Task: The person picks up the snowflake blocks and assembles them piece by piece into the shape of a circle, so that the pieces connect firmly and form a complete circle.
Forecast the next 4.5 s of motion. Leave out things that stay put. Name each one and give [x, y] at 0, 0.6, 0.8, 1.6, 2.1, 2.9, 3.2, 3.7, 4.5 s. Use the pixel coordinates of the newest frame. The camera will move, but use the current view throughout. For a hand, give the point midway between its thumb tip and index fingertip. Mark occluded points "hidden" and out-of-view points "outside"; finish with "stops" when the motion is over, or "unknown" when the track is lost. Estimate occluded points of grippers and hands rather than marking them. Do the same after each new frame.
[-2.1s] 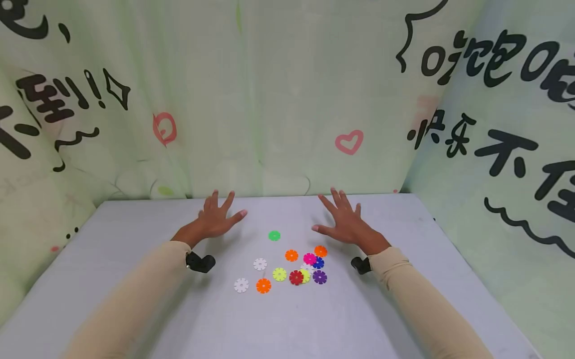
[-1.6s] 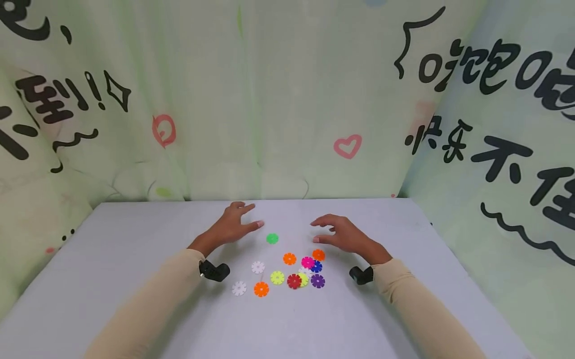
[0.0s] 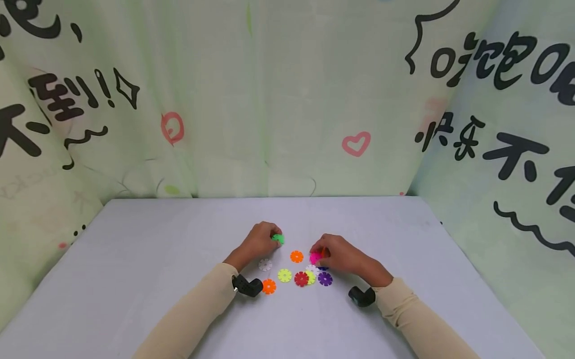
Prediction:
green snowflake block: [279, 239] [280, 239] [286, 241] [290, 244] [288, 237] [281, 240] [277, 242] [274, 245] [270, 247]
pink snowflake block: [315, 257] [311, 251] [307, 248] [300, 239] [295, 233] [290, 233] [285, 236] [282, 236] [278, 238]
right hand: [321, 257] [316, 247] [314, 246] [310, 235] [306, 231] [301, 229] [298, 234] [300, 238] [303, 256]

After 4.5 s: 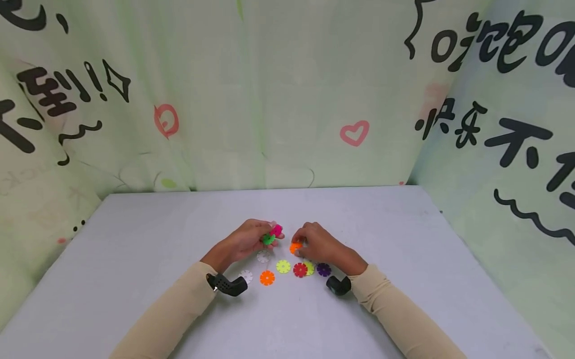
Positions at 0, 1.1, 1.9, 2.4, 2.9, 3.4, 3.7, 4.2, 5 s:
green snowflake block: [268, 239] [272, 240] [276, 240] [277, 238] [272, 244] [265, 244] [259, 245] [258, 251] [259, 256]
pink snowflake block: [276, 230] [281, 232] hidden hidden hidden hidden hidden [265, 244] [265, 246]
orange snowflake block: [296, 247] [292, 227] [291, 225] [291, 224] [287, 227] [278, 226] [270, 225] [272, 236] [270, 237]
red snowflake block: [300, 269] [300, 269] [300, 269] [300, 269] [300, 269] [300, 269] [300, 269] [298, 269] [294, 257]
right hand: [302, 248] [302, 223] [302, 222] [300, 222] [300, 222] [304, 244] [303, 258] [303, 267] [302, 253]

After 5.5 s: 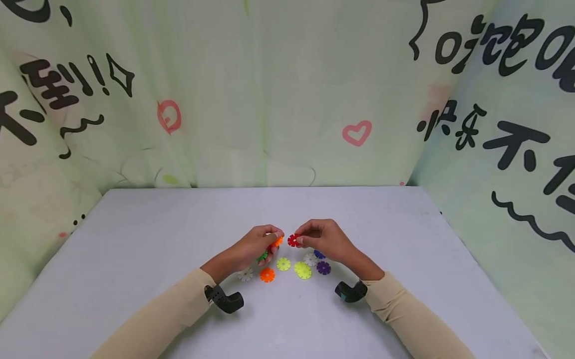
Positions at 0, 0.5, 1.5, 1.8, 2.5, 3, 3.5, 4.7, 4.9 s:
red snowflake block: [293, 240] [289, 236] [288, 235] [279, 234] [278, 234] [277, 239] [280, 240] [283, 238] [285, 237]
yellow snowflake block: [305, 272] [305, 272] [305, 272] [305, 272] [304, 272] [304, 266] [304, 255] [297, 235] [296, 232]
right hand: [304, 237] [300, 233] [300, 233] [303, 244] [311, 267] [309, 268] [311, 253] [304, 233] [304, 229]

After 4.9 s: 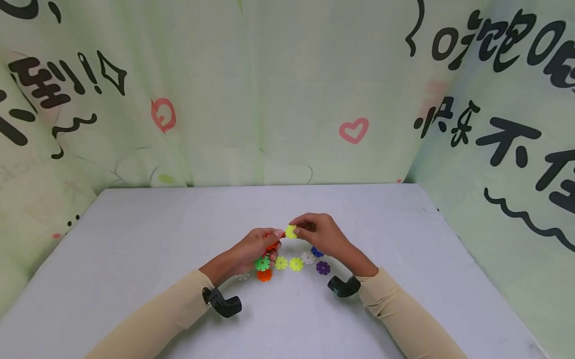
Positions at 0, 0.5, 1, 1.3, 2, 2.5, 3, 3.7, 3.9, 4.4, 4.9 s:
green snowflake block: [262, 263] [262, 260] [261, 257] [259, 260] [256, 256] [251, 256] [249, 262] [250, 264] [249, 265] [249, 268] [250, 270]
pink snowflake block: [268, 253] [266, 250] [265, 246] [263, 250] [257, 245] [251, 246] [254, 251] [253, 253] [252, 254] [252, 257] [252, 259]
orange snowflake block: [273, 246] [271, 243] [268, 239] [267, 241] [261, 236] [256, 236] [259, 240] [257, 244] [256, 247] [258, 249] [257, 252]
red snowflake block: [281, 235] [280, 232] [274, 230] [271, 230] [265, 230] [261, 231] [262, 234] [263, 238] [263, 240] [265, 243] [264, 246]
yellow snowflake block: [291, 231] [290, 228] [286, 225] [284, 229] [274, 221] [267, 222] [270, 226] [269, 230] [271, 232] [273, 235] [273, 238]
yellow snowflake block: [296, 264] [296, 264] [296, 264] [296, 264] [296, 264] [296, 264] [296, 264] [295, 262] [296, 261] [295, 253] [291, 240]
left hand: [292, 235] [292, 230] [289, 227] [287, 232] [282, 222] [277, 216] [281, 220] [280, 225] [280, 225] [283, 228] [285, 231]
right hand: [300, 228] [301, 222] [297, 223] [294, 226] [296, 219] [300, 239] [302, 254] [301, 261] [302, 260] [300, 250] [297, 236]

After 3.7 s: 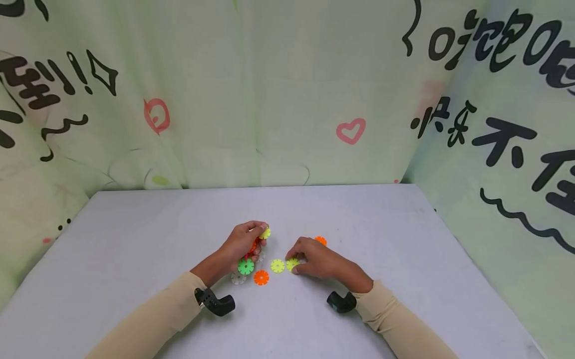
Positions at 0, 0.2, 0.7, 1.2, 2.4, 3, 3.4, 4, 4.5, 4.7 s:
green snowflake block: [246, 266] [245, 268] [246, 271] [246, 273] [248, 272] [248, 277] [249, 276] [255, 270] [253, 279] [252, 281]
pink snowflake block: [249, 255] [248, 257] [248, 260] [248, 262] [251, 261] [249, 266] [246, 265] [251, 262] [249, 269] [248, 271]
orange snowflake block: [253, 246] [253, 249] [255, 251] [253, 255] [258, 254] [256, 255] [245, 253] [245, 254] [245, 258] [244, 261]
yellow snowflake block: [265, 232] [267, 234] [269, 237] [270, 240] [270, 239] [271, 239] [257, 233] [250, 228] [257, 238] [256, 240]
yellow snowflake block: [292, 264] [293, 263] [292, 255] [288, 242] [277, 236] [281, 237] [267, 229] [267, 231] stops
yellow snowflake block: [278, 265] [278, 265] [278, 265] [278, 265] [278, 265] [278, 265] [278, 265] [278, 265] [279, 259] [282, 250]
right hand: [298, 263] [299, 262] [296, 252] [293, 238] [290, 236] [291, 235] [286, 250] [286, 264] [287, 255] [289, 247]

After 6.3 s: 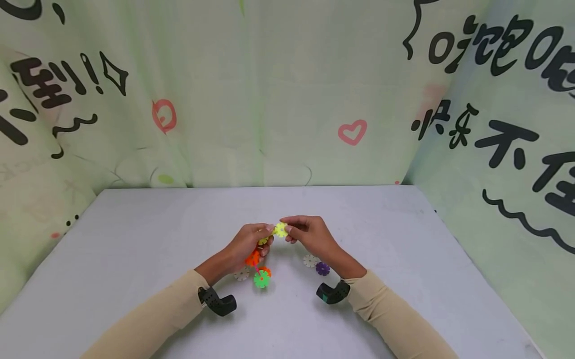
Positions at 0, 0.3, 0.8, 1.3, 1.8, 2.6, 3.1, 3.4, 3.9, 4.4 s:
orange snowflake block: hidden hidden hidden hidden hidden [318, 239] [320, 238] [314, 244] [306, 247] [297, 246]
right hand: [291, 224] [293, 225] [293, 225] [292, 226] [297, 229] [325, 238] [330, 238] [323, 243] [315, 242] [306, 242]

